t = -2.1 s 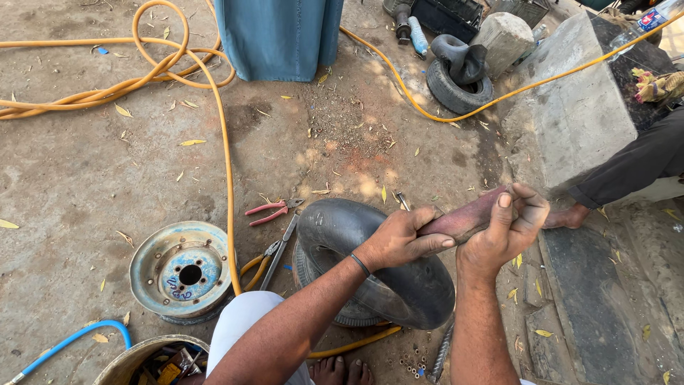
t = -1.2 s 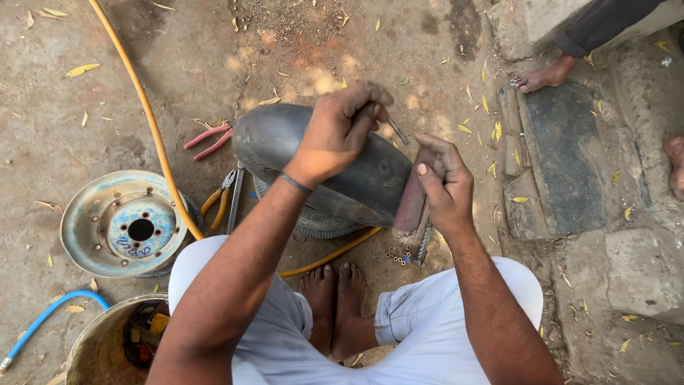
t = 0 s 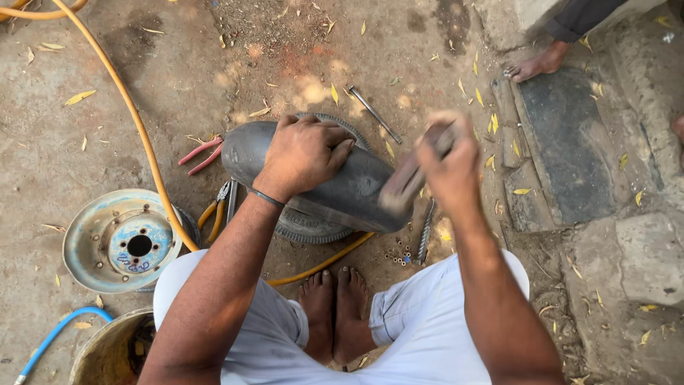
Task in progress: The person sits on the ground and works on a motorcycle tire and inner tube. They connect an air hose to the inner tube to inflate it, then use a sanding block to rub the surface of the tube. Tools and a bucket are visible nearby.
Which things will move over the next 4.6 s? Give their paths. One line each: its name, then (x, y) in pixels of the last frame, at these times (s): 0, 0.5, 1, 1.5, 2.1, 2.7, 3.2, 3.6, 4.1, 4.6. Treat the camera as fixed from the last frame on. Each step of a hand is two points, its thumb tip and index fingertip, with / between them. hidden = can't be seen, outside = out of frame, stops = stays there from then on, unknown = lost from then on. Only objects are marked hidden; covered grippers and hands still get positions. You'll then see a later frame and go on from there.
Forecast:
reddish sanding block: (417, 167) (362, 223) (370, 194) (407, 160) (359, 232) (419, 159) (406, 189) (404, 196) (370, 222) (406, 170)
left hand: (348, 146)/(345, 143) (349, 147)/(346, 145) (347, 149)/(345, 145) (348, 149)/(347, 144) (354, 153)/(348, 151) (355, 153)/(348, 151) (361, 158)/(351, 156) (360, 157)/(350, 156) (355, 150)/(344, 150) (354, 151)/(344, 151)
right hand: (410, 137)/(420, 116) (368, 192)/(374, 165) (379, 164)/(385, 143) (407, 141)/(417, 126) (373, 185)/(378, 165) (418, 141)/(428, 126) (402, 165)/(410, 149) (403, 167)/(410, 151) (382, 190)/(388, 170) (406, 146)/(414, 133)

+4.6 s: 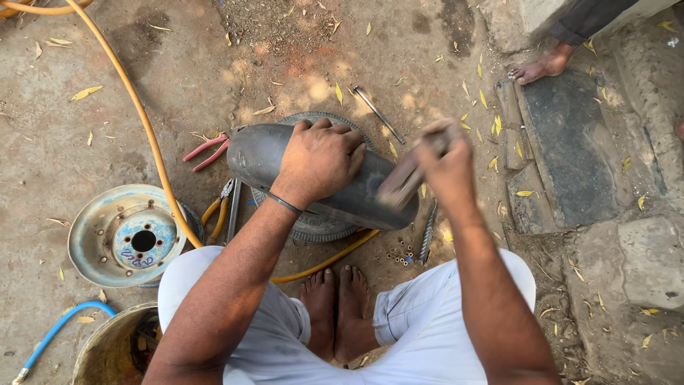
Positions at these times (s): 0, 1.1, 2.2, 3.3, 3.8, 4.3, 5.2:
reddish sanding block: (413, 169) (370, 210) (364, 229) (380, 216) (373, 200) (417, 156) (396, 204)
right hand: (413, 145)/(421, 132) (382, 178)/(389, 162) (382, 178)/(389, 161) (394, 170)/(395, 161) (386, 174)/(391, 161) (418, 135)/(427, 128) (394, 169)/(400, 159)

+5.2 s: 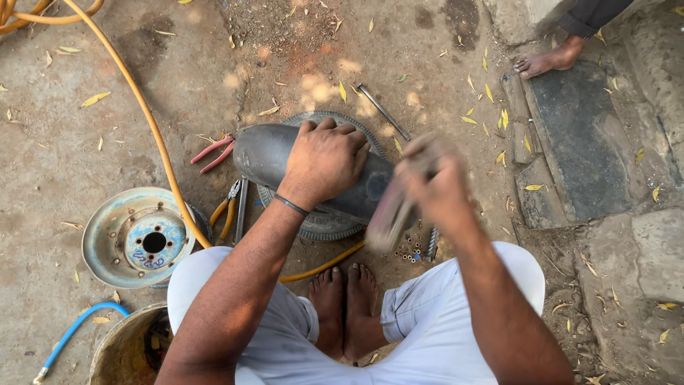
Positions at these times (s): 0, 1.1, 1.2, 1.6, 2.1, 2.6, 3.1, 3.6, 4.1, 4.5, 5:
reddish sanding block: (401, 201) (418, 165) (403, 188) (380, 220) (372, 207) (409, 164) (407, 189) (370, 220) (392, 183) (388, 184) (420, 158)
right hand: (398, 165)/(404, 155) (419, 138)/(427, 131) (398, 164)/(404, 152) (392, 175)/(398, 160) (383, 181)/(389, 167) (407, 137)/(412, 128) (406, 152)/(409, 141) (384, 176)/(390, 161) (396, 154)/(402, 140) (395, 152)/(402, 141) (422, 133)/(430, 127)

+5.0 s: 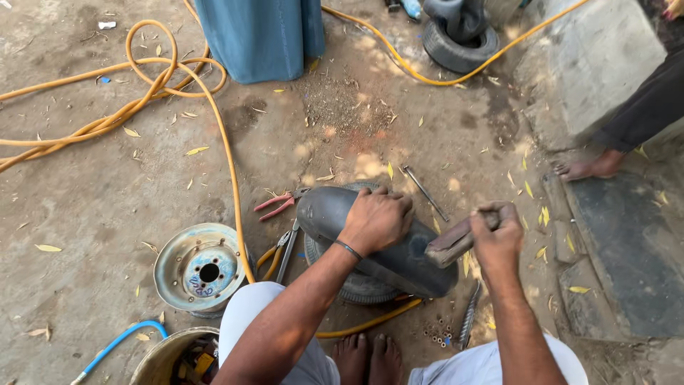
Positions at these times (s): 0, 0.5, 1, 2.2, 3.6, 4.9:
reddish sanding block: (461, 237) (441, 256) (408, 284) (403, 287) (443, 247) (405, 297)
right hand: (464, 216)/(471, 212) (442, 228)/(449, 219) (428, 244)/(436, 232) (424, 245)/(432, 233) (446, 223)/(457, 218) (412, 263)/(420, 248)

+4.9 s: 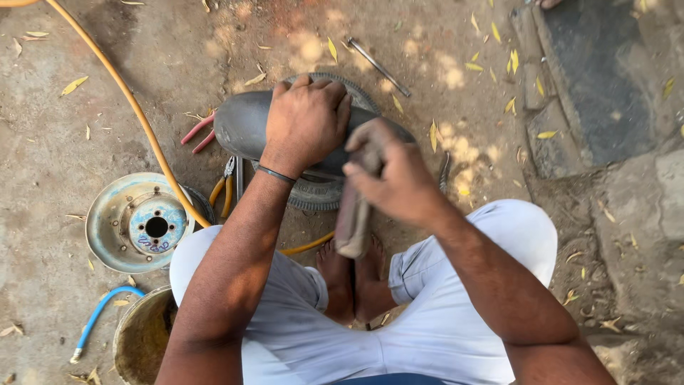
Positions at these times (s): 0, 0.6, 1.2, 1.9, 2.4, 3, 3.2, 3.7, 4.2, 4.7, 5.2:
reddish sanding block: (357, 201) (412, 116) (399, 148) (429, 104) (390, 139) (377, 131) (390, 131) (349, 182) (383, 131) (426, 106) (429, 118)
left hand: (347, 101)/(335, 107) (348, 99)/(336, 103) (347, 100)/(335, 107) (345, 98)/(335, 103) (341, 91)/(332, 95) (348, 86)/(335, 93) (347, 81)/(336, 87) (347, 87)/(337, 90) (345, 89)/(335, 95) (346, 91)/(335, 97) (342, 94)/(332, 99)
right hand: (358, 161)/(364, 141) (411, 91)/(420, 82) (395, 118)/(406, 114) (429, 75)/(441, 68) (397, 103)/(407, 92) (387, 95)/(400, 83) (396, 90)/(403, 82) (359, 139)/(372, 109) (386, 115)/(396, 110) (434, 63)/(432, 73) (423, 84)/(433, 86)

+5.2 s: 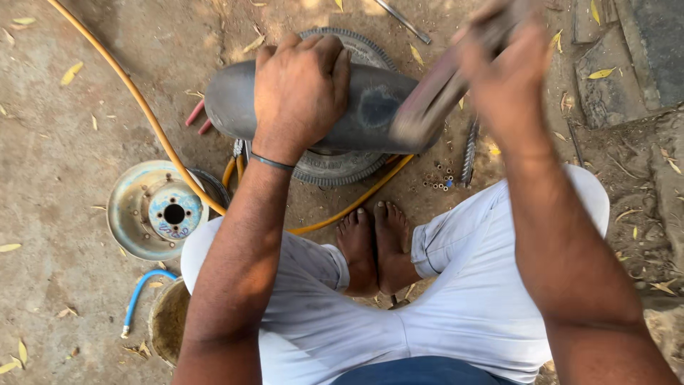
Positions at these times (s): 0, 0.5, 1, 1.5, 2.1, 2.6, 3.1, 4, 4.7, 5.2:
reddish sanding block: (453, 77) (378, 162) (366, 149) (407, 86) (428, 92) (377, 155) (374, 143) (399, 107) (375, 174) (393, 106)
black inflated inner tube: (322, 107) (309, 98) (311, 101) (319, 104) (319, 105) (316, 100) (314, 108) (317, 106) (318, 108) (322, 109)
right hand: (443, 33)/(457, 33) (383, 107)/(392, 93) (384, 100)/(393, 82) (411, 40)/(423, 25) (429, 48)/(442, 34) (398, 93)/(406, 76) (387, 102)/(396, 87) (410, 68)/(420, 57) (391, 101)/(397, 84) (400, 80)/(411, 67)

